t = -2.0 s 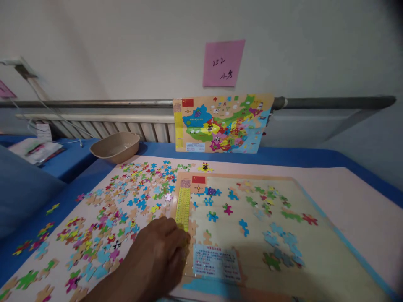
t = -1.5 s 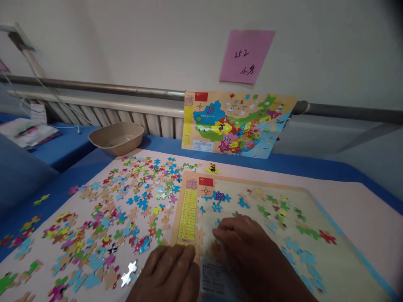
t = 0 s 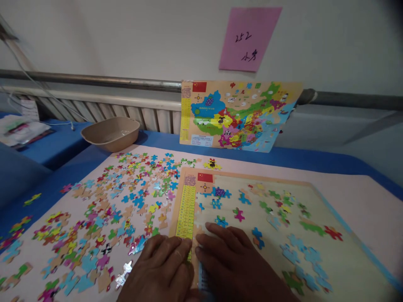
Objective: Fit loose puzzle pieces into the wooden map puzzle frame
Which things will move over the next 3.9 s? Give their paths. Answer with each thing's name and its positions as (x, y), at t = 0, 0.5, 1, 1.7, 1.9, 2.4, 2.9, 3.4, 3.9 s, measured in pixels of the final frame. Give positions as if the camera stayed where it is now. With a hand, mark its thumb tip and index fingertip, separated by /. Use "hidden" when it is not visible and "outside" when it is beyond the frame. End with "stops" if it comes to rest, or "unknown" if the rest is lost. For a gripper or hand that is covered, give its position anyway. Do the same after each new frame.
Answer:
left hand: (202, 281)/(188, 270) (201, 282)/(189, 269) (207, 287)/(193, 269) (204, 285)/(194, 272) (202, 284)/(195, 273) (198, 282)/(194, 276) (199, 281)/(191, 280) (201, 283)/(191, 280) (198, 279)/(190, 278)
right hand: (206, 266)/(198, 253) (204, 263)/(195, 252) (199, 248)/(198, 236) (202, 244)/(199, 247) (212, 240)/(203, 249) (208, 242)/(202, 251) (197, 246)/(198, 251) (195, 241)/(197, 251) (215, 228)/(206, 239)

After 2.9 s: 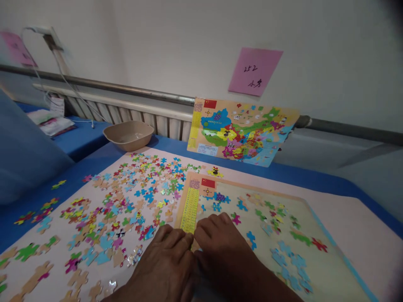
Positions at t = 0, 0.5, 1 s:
right hand: (198, 241)/(199, 244) (197, 236)/(199, 243) (215, 225)/(207, 233)

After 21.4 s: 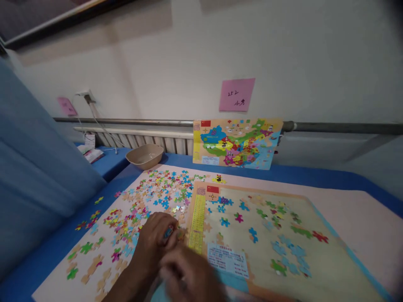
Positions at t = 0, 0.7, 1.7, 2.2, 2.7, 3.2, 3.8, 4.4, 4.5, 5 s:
small tan and yellow puzzle piece: (169, 232) (199, 228) (209, 228) (208, 233) (208, 234) hidden hidden hidden hidden hidden
left hand: (174, 224)/(177, 227) (198, 225)/(203, 229) (197, 226)/(198, 235) (200, 231)/(199, 240) (200, 234)/(199, 243) (200, 234)/(200, 243) (200, 234)/(199, 244) (198, 235)/(201, 242) (198, 234)/(201, 241) (192, 231)/(194, 240)
right hand: (155, 272)/(149, 278) (208, 221)/(206, 221) (216, 226)/(213, 230) (211, 233)/(209, 235) (213, 234)/(213, 238) (211, 234)/(213, 240) (211, 236)/(212, 239) (212, 242)/(211, 237) (213, 242)/(211, 238) (210, 242)/(207, 235)

